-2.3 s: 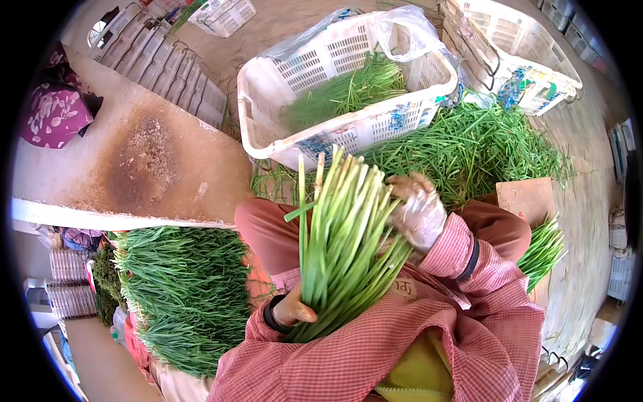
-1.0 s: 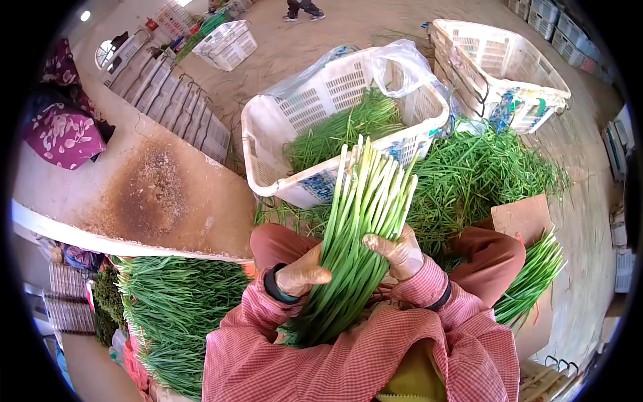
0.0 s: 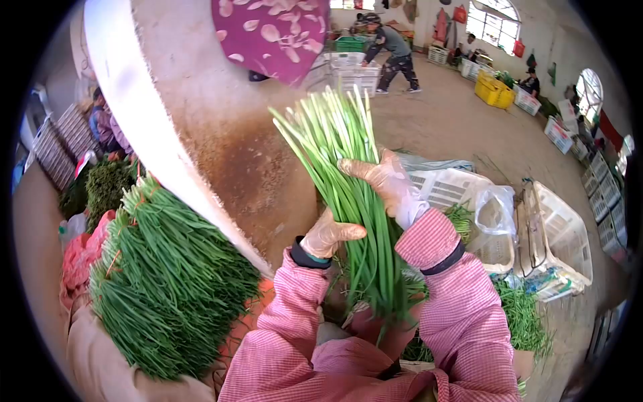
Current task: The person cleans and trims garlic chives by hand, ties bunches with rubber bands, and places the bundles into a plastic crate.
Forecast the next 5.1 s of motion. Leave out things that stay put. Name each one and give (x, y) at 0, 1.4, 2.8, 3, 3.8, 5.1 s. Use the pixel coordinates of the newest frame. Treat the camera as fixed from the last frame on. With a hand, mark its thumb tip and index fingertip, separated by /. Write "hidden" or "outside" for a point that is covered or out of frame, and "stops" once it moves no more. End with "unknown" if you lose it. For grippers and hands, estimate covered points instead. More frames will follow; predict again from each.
bunch of garlic chives: (354, 196) (451, 348) (476, 337) (476, 339) (546, 235) outside
left hand: (363, 227)/(373, 196) (442, 382)/(450, 354) (484, 341)/(484, 338) (485, 341)/(487, 341) (583, 188)/(582, 168) outside/(512, 384)
right hand: (346, 171)/(354, 158) (474, 314)/(473, 307) (506, 323)/(511, 299) (499, 317)/(509, 304) (491, 330)/(513, 315) outside

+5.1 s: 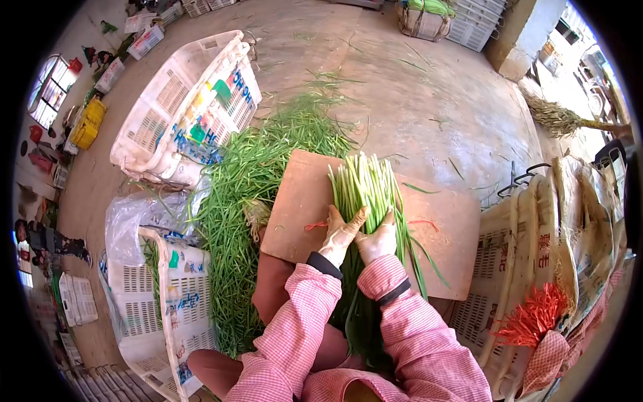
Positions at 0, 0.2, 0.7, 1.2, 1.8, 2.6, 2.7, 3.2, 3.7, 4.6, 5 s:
bunch of garlic chives: (364, 241) (359, 220) (362, 234) (369, 252) (369, 252) (369, 252) (369, 252) (369, 256) (366, 252) (358, 246) (355, 248)
red tie band: (420, 223) (420, 223) (420, 223) (402, 221) (401, 213) (380, 210) (342, 233) (331, 224) (328, 224) (340, 234) (351, 232)
left hand: (365, 213)/(330, 206) (370, 216)/(328, 205) (373, 223)/(348, 207) (317, 227)/(318, 230) (320, 219)/(317, 221) (328, 222)/(325, 218) (332, 223)/(327, 219) (330, 227)/(328, 224) (328, 225)/(330, 223) (366, 234)/(362, 232) (373, 227)/(361, 216)
right hand: (367, 226)/(385, 210) (365, 229)/(383, 210) (383, 207)/(373, 207) (416, 216)/(421, 224) (412, 204)/(409, 205) (378, 216)/(374, 213) (350, 234)/(346, 231) (334, 228)/(334, 227) (334, 228)/(333, 228) (390, 228)/(363, 223) (365, 231)/(361, 227)

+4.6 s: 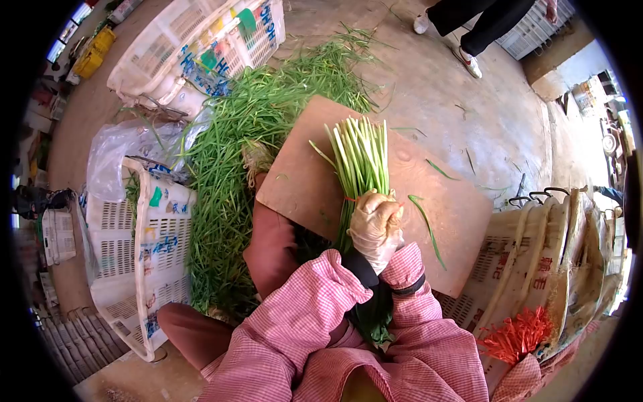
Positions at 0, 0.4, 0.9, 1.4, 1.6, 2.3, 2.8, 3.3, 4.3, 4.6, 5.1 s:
bunch of garlic chives: (368, 216) (367, 219) (371, 224) (369, 194) (451, 230) (364, 194) (385, 201) (395, 202) (384, 206) (388, 206) (411, 209)
red tie band: (352, 199) (363, 198) (376, 198) (396, 194) (431, 189) (318, 177) (333, 201) (339, 162) (337, 196) (338, 195) (344, 183)
left hand: (390, 206)/(386, 203) (401, 201)/(392, 185) (364, 174)/(322, 165) (359, 199)/(368, 196) (370, 217)/(430, 202) (385, 230)/(398, 215) (324, 238)/(330, 166) (328, 224)/(324, 188) (327, 226)/(326, 186) (328, 227)/(326, 192) (331, 214)/(340, 181)
right hand: (409, 205)/(382, 193) (387, 203)/(384, 198) (392, 198)/(382, 200) (413, 213)/(423, 209) (398, 185)/(409, 181) (299, 170)/(297, 179) (337, 228)/(331, 223) (343, 123)/(334, 136) (503, 235)/(505, 237) (346, 182)/(358, 169) (350, 177)/(338, 190)

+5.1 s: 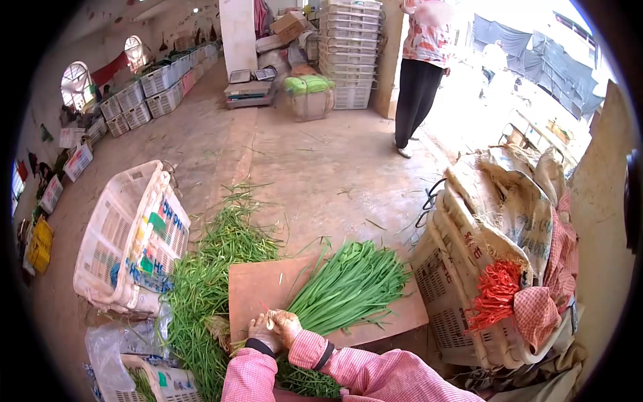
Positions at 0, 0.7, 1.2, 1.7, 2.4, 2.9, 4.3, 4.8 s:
bunch of garlic chives: (332, 299) (321, 288) (241, 375) outside outside outside hidden hidden
red tie band: (268, 314) hidden hidden outside outside outside hidden hidden
left hand: (285, 336)/(277, 313) (294, 340)/(271, 328) outside/(185, 396) outside unknown
right hand: (269, 309)/(267, 319) (282, 321)/(262, 291) (252, 398)/(199, 366) outside (133, 387)/(132, 384) (96, 299)/(101, 282) unknown

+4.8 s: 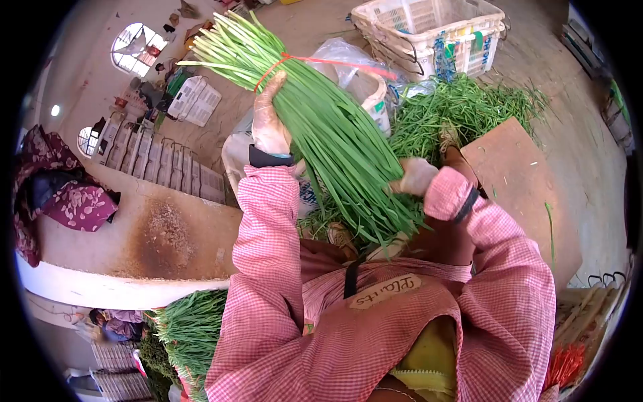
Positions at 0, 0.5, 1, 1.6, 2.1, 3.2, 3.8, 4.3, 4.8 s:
bunch of garlic chives: (316, 126) (261, 151) (237, 169) (208, 200) (162, 331) hidden hidden hidden hidden
red tie band: (284, 58) (208, 103) (184, 131) (148, 180) (131, 322) hidden hidden hidden hidden
red tie band: hidden hidden hidden hidden hidden hidden hidden (589, 298) (521, 188)
white plastic crate of chives: (301, 151) (301, 151) (301, 151) (301, 151) (301, 151) (301, 151) (301, 151) (301, 151) (316, 128)
left hand: (283, 77)/(290, 68) (212, 117)/(209, 109) (187, 145)/(192, 135) (155, 197)/(160, 179) (143, 334)/(140, 324) (260, 255)/(257, 248) (417, 178)/(417, 155) (350, 165)/(350, 149) (249, 198)/(244, 189)
right hand: (385, 189)/(392, 167) (328, 88)/(322, 62) (296, 196)/(312, 193) (315, 195)/(325, 189) (363, 155)/(361, 151) (456, 231)/(457, 220) (561, 356)/(571, 354) (580, 213)/(580, 211) (474, 143)/(484, 128)

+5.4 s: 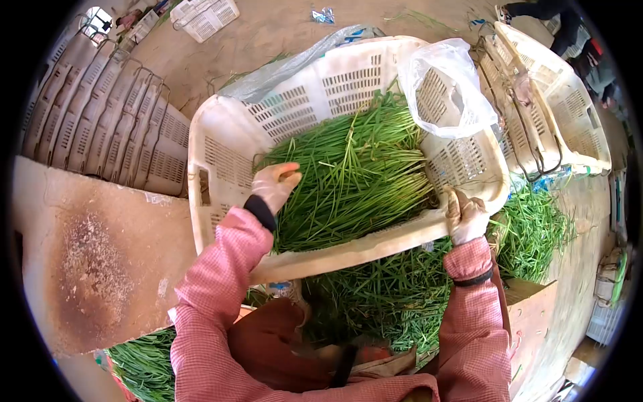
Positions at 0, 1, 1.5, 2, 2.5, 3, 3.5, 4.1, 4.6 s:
white plastic crate of chives: (347, 161) (351, 174) (345, 180) (354, 185) (351, 191) (362, 182) (365, 173) (368, 177) (351, 166)
handful of untrimmed garlic chives: hidden (311, 174) (274, 124) (342, 154) (303, 148) (301, 175) (392, 193) (394, 207) (342, 169)
left hand: (297, 177)/(295, 168) (328, 156)/(325, 161) (233, 88)/(235, 79) (369, 152)/(364, 145) (314, 128)/(312, 126) (313, 175)/(314, 176) (410, 212)/(416, 178) (410, 222)/(408, 209) (349, 168)/(358, 146)
right hand: (450, 194)/(454, 191) (458, 191)/(458, 181) (462, 192)/(458, 184) (461, 191)/(460, 184) (463, 197)/(461, 187) (462, 193)/(459, 183) (454, 199)/(456, 191) (454, 199)/(456, 189) (439, 197)/(460, 169)

